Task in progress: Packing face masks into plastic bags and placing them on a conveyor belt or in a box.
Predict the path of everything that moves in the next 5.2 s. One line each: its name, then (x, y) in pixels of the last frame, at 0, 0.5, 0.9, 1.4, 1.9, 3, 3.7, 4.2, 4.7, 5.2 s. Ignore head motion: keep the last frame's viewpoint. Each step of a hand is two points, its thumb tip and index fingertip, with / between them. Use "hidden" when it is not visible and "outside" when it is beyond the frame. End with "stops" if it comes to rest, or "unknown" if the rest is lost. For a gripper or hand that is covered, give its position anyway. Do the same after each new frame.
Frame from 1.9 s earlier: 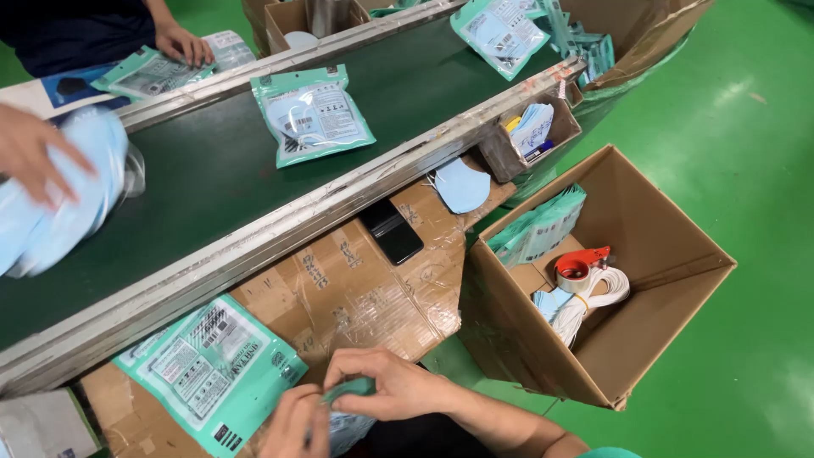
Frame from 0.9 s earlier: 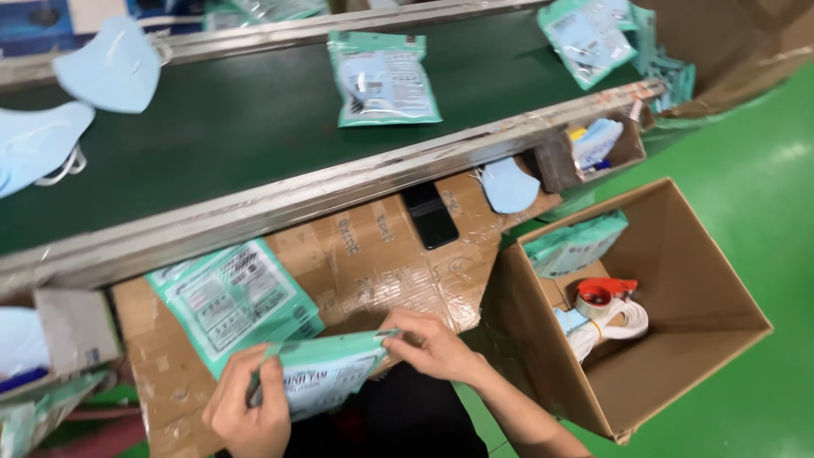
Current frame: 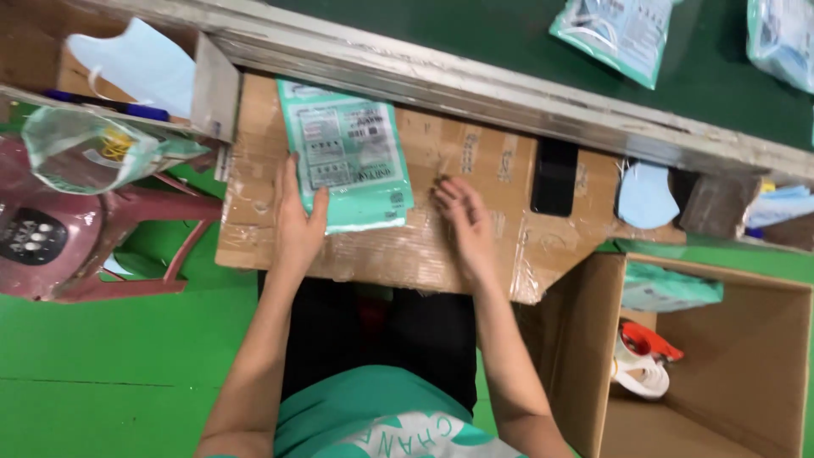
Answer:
stack of empty teal bags: (346, 155) (354, 167) (351, 177) stops
stack of light blue masks: outside outside outside outside outside outside (511, 245) (506, 242) (497, 260) (488, 240)
left hand: (321, 188)/(294, 154) (327, 181)/(295, 147) (340, 96)/(335, 58) outside outside outside (476, 254)/(491, 190) (458, 252)/(462, 199) (478, 273)/(468, 196) (474, 256)/(464, 194)
right hand: (453, 195)/(449, 178) (400, 205)/(416, 170) (438, 201)/(425, 178) (444, 195)/(425, 174) (439, 201)/(419, 183) (446, 202)/(429, 182) (483, 260)/(543, 212) (487, 269)/(570, 222) (475, 270)/(523, 230) (493, 269)/(485, 249)

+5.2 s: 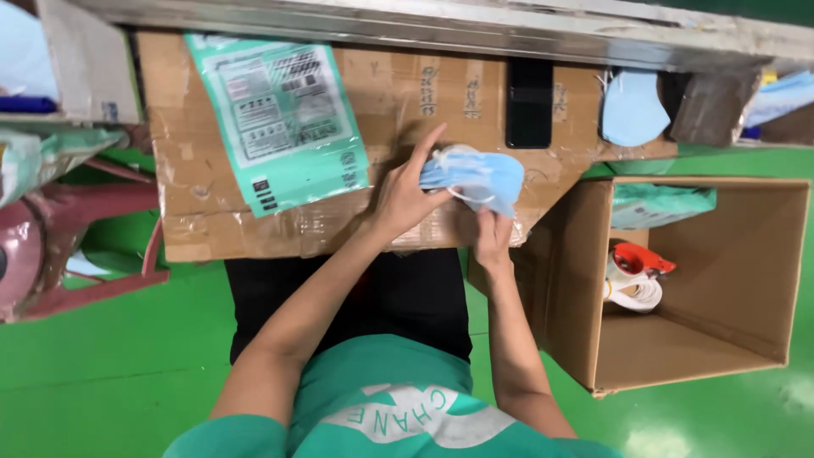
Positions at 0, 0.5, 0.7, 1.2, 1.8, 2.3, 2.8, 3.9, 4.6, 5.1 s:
stack of light blue masks: (471, 176) (480, 152) (449, 141) (329, 174) (356, 191) (368, 147) (382, 208) (381, 230) outside outside
teal plastic mask bag: (282, 117) (282, 117) (271, 101) (242, 98) (294, 106) (317, 111) (382, 206) (386, 215) outside outside
stack of light blue masks: hidden hidden hidden hidden hidden hidden outside hidden outside (456, 186)
left hand: (458, 194)/(439, 124) (299, 164)/(302, 150) (294, 155)/(297, 143) (291, 143)/(285, 132) (327, 174)/(314, 141) (360, 184)/(356, 167) (373, 213)/(362, 163) (378, 208)/(373, 200) outside (439, 204)/(467, 184)
right hand: (480, 205)/(470, 184) (503, 166)/(517, 145) (485, 141)/(493, 121) (368, 154)/(372, 142) (392, 161)/(405, 136) (397, 188)/(390, 172) (406, 213)/(418, 194) (424, 200)/(425, 190) (532, 96)/(532, 60) (445, 186)/(463, 146)

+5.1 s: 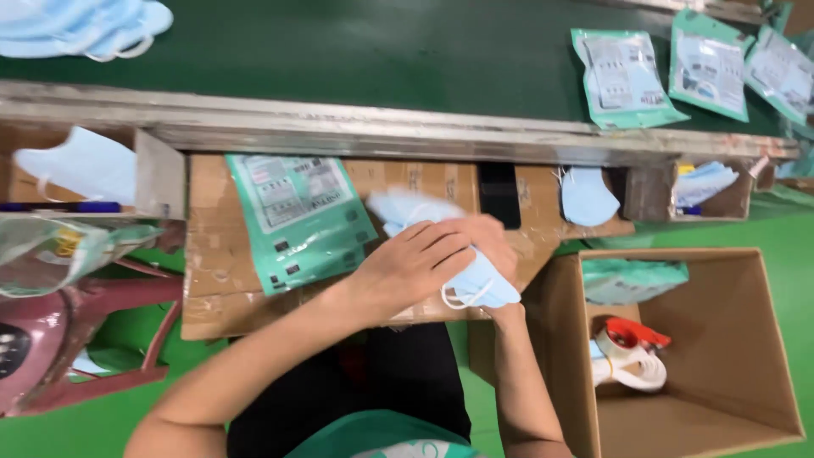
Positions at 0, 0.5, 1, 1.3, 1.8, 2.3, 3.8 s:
stack of light blue masks: (452, 252) (435, 251) (428, 251) (445, 235) (342, 237) (374, 252) (421, 289)
teal plastic mask bag: hidden (296, 191) (296, 191) (296, 191) (290, 186) (347, 178) (403, 279)
left hand: (440, 271)/(462, 254) (436, 291)/(400, 211) (421, 266)/(409, 220) (333, 230)/(336, 218) (325, 222)/(325, 208) (372, 274)/(367, 264) (345, 278)/(337, 259)
right hand: (444, 257)/(456, 224) (427, 272)/(472, 219) (449, 257)/(451, 233) (475, 237)/(477, 214) (368, 218)/(377, 189) (391, 241)/(397, 227) (455, 265)/(460, 248)

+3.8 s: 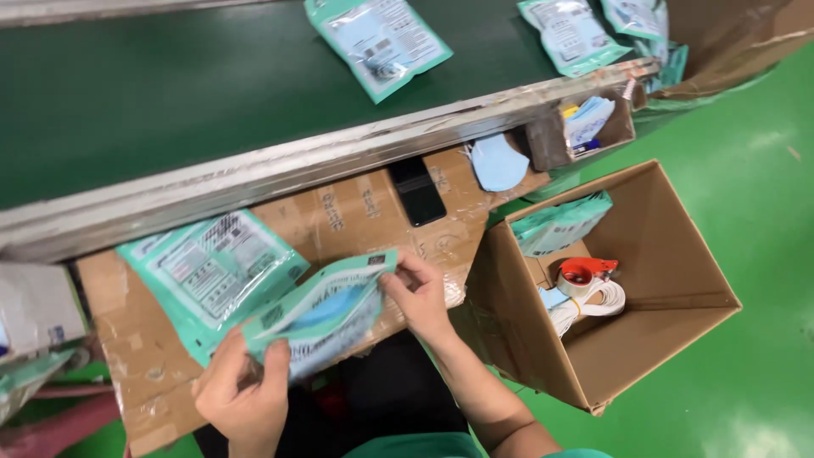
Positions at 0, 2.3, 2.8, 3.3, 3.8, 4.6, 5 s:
stack of light blue masks: (324, 324) (350, 100) stops
teal plastic mask bag: (318, 318) (333, 108) stops
stack of light blue masks: hidden hidden hidden (28, 143) (28, 143) (276, 303) (274, 301)
left hand: (276, 336)/(260, 322) (372, 324)/(374, 314) unknown
right hand: (381, 278)/(379, 261) (336, 289)/(331, 287) (338, 283)/(338, 282) (343, 279)/(344, 280) (338, 295)/(336, 298) (366, 265)/(361, 239) (346, 303)/(360, 235)

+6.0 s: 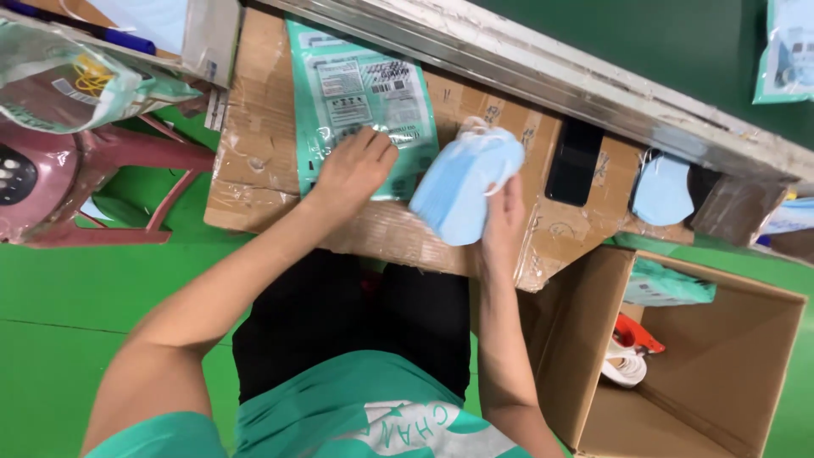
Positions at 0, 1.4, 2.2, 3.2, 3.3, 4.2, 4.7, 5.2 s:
stack of light blue masks: (467, 184) (460, 207) (489, 231) (468, 291) (460, 294) (472, 307) (454, 317) (421, 239)
teal plastic mask bag: (369, 112) (416, 153) (456, 214) (442, 264) (437, 268) (450, 291) (437, 304) (414, 223)
left hand: (377, 167)/(387, 154) (432, 212)/(420, 186) (473, 270)/(484, 251) (408, 248)/(417, 236) (408, 246)/(419, 230) (449, 272)/(453, 270) (435, 282)/(441, 276) (362, 184)/(372, 173)
right hand: (492, 181)/(498, 157) (462, 191)/(497, 170) (474, 251)/(496, 230) (518, 250)/(520, 250) (501, 256)/(504, 253) (494, 297)/(507, 289) (468, 299)/(476, 286) (514, 298)/(518, 263)

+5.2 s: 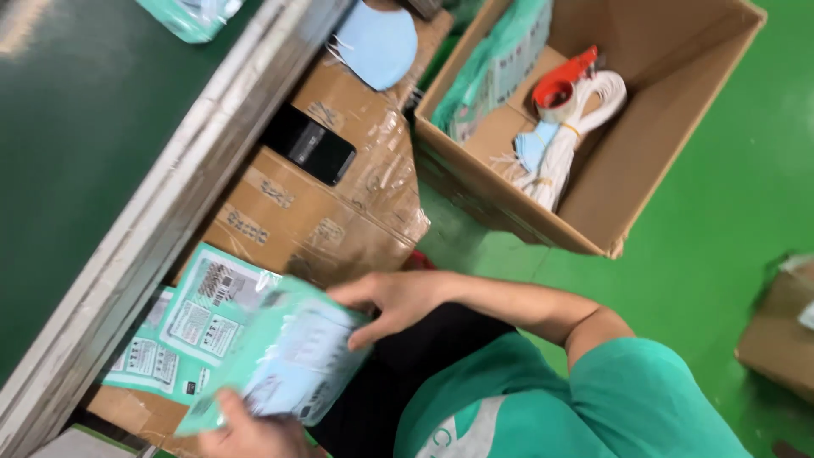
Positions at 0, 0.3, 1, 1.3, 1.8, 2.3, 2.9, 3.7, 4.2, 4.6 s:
stack of light blue masks: (295, 363) outside outside outside outside outside outside outside hidden hidden
teal plastic mask bag: (282, 359) outside outside outside outside outside outside outside hidden hidden
stack of light blue masks: hidden hidden outside outside outside outside outside (221, 369) (297, 319) (312, 318)
left hand: (228, 397)/(233, 371) (260, 355)/(241, 338) (378, 323)/(351, 302) (364, 324)/(340, 312) (303, 343)/(287, 324) (227, 297)/(206, 285) (169, 319)/(116, 316) (300, 299)/(290, 277) (366, 299)/(296, 277) (374, 294)/(292, 277)
right hand: (349, 332)/(328, 305) (365, 86)/(351, 73) (341, 243)/(336, 245) (346, 240)/(341, 241) (353, 242)/(347, 243) (358, 248)/(351, 250) (358, 253)/(352, 254) (328, 280)/(305, 236) (357, 298)/(321, 243) (361, 298)/(343, 227)

